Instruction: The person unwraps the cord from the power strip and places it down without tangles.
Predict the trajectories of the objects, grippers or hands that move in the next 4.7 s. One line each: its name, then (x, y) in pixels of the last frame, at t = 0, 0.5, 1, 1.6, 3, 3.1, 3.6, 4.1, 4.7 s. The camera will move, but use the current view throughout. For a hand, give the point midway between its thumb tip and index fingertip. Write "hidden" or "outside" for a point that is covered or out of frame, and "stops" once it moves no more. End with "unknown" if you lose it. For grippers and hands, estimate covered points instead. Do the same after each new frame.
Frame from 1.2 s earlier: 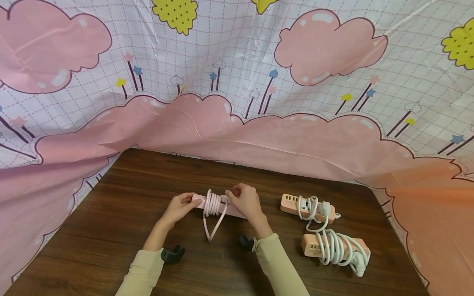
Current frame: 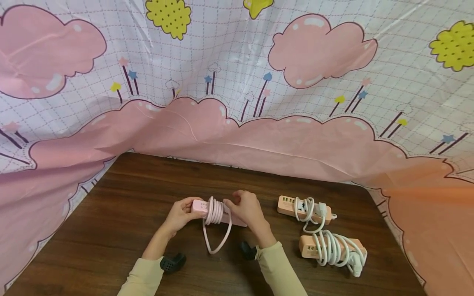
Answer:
pink power strip with pink cord: (218, 212) (223, 207) (232, 205) (234, 206) (233, 206) (232, 204) (224, 188) (229, 200) (218, 188)
left hand: (208, 206) (211, 204) (217, 204) (220, 204) (219, 205) (217, 203) (205, 191) (210, 198) (200, 190)
right hand: (232, 198) (237, 201) (244, 199) (247, 201) (248, 204) (245, 208) (257, 217) (297, 166) (313, 193)

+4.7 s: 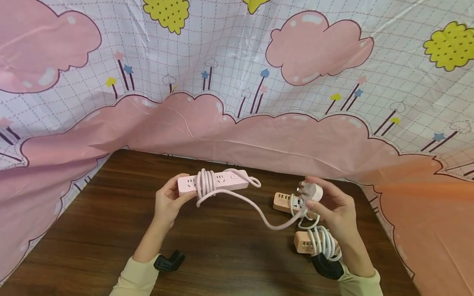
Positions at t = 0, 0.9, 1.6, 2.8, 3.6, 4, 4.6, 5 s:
pink power strip with pink cord: (213, 182) (218, 193) (213, 190) (202, 168) stops
left hand: (196, 185) (199, 189) (195, 188) (182, 170) stops
right hand: (307, 188) (329, 142) (416, 156) (310, 256) (307, 285) (282, 231) (238, 196) (239, 190)

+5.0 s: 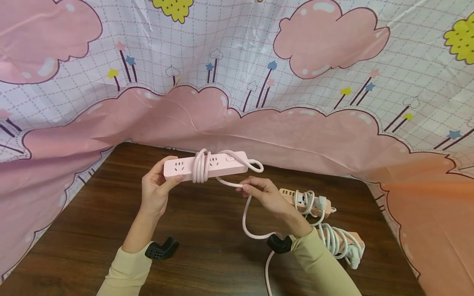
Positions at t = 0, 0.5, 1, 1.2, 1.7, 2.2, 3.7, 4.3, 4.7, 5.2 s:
pink power strip with pink cord: (207, 166) (211, 174) (205, 168) (201, 165) (208, 177) (204, 171) (188, 157) (198, 160) (200, 162) (204, 164)
left hand: (186, 166) (189, 172) (186, 168) (181, 165) (186, 173) (185, 171) (167, 159) (176, 160) (179, 161) (181, 163)
right hand: (243, 187) (275, 160) (272, 202) (261, 214) (279, 165) (306, 194) (298, 221) (273, 254) (266, 253) (230, 193)

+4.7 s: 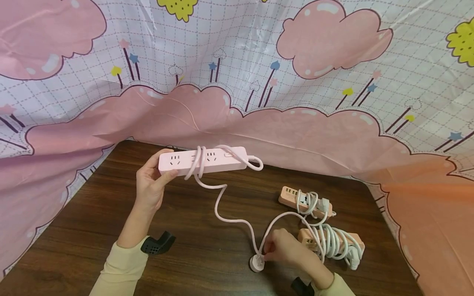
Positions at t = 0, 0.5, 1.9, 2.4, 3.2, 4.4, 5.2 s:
right hand: (267, 252) (232, 192) (278, 160) (255, 207) (254, 174) (283, 206) (272, 235)

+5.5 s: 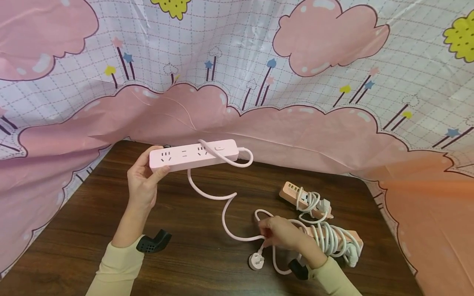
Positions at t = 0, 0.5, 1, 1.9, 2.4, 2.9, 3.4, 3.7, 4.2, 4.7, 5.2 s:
pink power strip with pink cord: (194, 155) (194, 155) (195, 156) (184, 159) (144, 165) (119, 184) (118, 199) (118, 206) (120, 213) (121, 218) (131, 215)
left hand: (173, 156) (172, 156) (174, 157) (162, 157) (125, 163) (100, 184) (99, 198) (99, 204) (104, 215) (104, 221) (120, 199)
right hand: (267, 240) (257, 232) (233, 192) (283, 158) (303, 165) (301, 179) (264, 205) (252, 210) (244, 206) (256, 204) (293, 208)

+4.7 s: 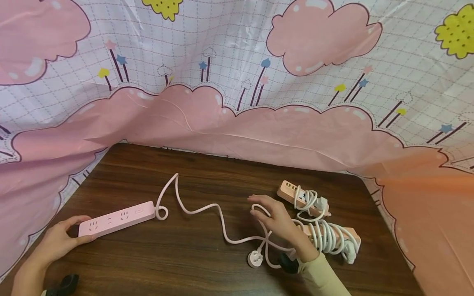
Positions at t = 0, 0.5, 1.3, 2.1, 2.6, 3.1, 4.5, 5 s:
pink power strip with pink cord: (117, 220) (128, 217) stops
orange power strip with thick white cord: (327, 238) (327, 238) (327, 238) (327, 238) (327, 238) (326, 234) (312, 232) (278, 206)
left hand: (100, 224) (116, 201) (263, 207) (320, 238) (313, 233) (314, 227) (295, 233) (257, 210)
right hand: (252, 205) (290, 207) (317, 212) (329, 215) (329, 215) (329, 215) (332, 211) (315, 198)

